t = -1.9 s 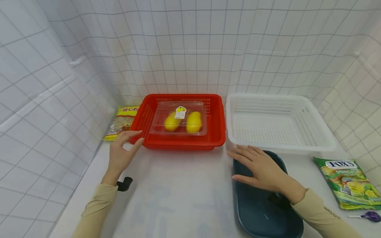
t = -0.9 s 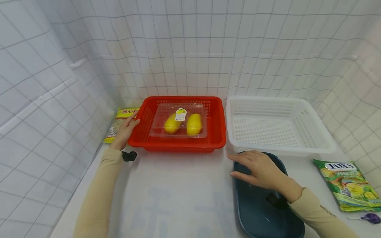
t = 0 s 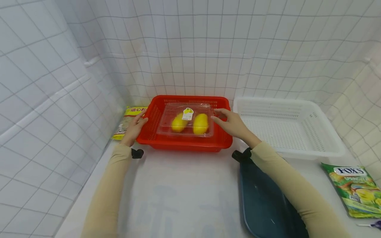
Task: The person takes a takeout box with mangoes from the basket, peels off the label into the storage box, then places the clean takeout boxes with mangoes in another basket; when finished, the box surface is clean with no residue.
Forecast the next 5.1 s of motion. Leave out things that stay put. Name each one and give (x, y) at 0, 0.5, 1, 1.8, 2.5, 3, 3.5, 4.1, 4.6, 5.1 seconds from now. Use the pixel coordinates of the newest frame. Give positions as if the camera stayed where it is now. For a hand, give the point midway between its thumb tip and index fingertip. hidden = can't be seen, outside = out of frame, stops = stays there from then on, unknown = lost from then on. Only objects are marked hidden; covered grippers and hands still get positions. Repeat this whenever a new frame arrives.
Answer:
clear plastic takeout box with two mangoes: (186, 121) (186, 121) (186, 121) (185, 121) (188, 121) (194, 116) (208, 120) (219, 157) (208, 184) (197, 183)
white and yellow mango label: (188, 114) (188, 114) (188, 114) (187, 115) (190, 114) (197, 108) (213, 112) (222, 149) (212, 175) (199, 175)
right hand: (207, 115) (201, 114) (201, 117) (201, 117) (203, 117) (214, 114) (232, 117) (246, 152) (238, 177) (222, 179)

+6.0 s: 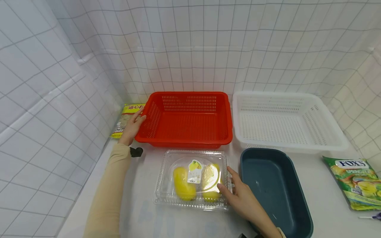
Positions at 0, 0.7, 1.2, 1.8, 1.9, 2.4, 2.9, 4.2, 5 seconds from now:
left hand: (138, 111) (138, 111) (138, 111) (143, 124) (153, 136) (177, 172) (179, 172) stops
right hand: (215, 175) (215, 175) (214, 176) (216, 176) (216, 177) (213, 175) (199, 167) (189, 179) (189, 178)

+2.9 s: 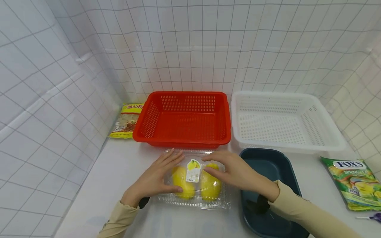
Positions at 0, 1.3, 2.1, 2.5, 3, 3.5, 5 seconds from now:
white and yellow mango label: (193, 171) (192, 171) (192, 172) (192, 172) (192, 170) (191, 170) (205, 154)
right hand: (198, 167) (188, 179) (187, 178) (187, 178) (187, 177) (187, 175) (202, 157)

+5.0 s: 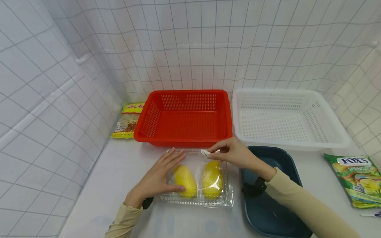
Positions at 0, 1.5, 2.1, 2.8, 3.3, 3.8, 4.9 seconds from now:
white and yellow mango label: (206, 153) (260, 174) (261, 182) (260, 183) (262, 185) stops
right hand: (203, 156) (256, 174) (258, 186) (258, 187) (259, 188) (257, 188) (329, 112)

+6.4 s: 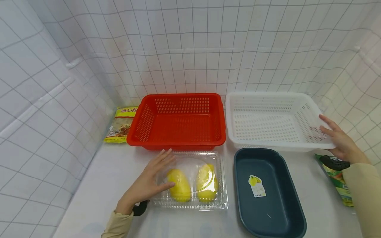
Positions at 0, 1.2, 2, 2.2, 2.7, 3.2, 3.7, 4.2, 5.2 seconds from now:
clear plastic takeout box with two mangoes: (188, 180) (187, 181) (188, 187) (189, 188) (205, 159) (225, 127) (241, 115) (255, 110) (265, 122)
left hand: (169, 170) (157, 163) (157, 166) (157, 165) (174, 133) (193, 108) (208, 99) (223, 95) (237, 107)

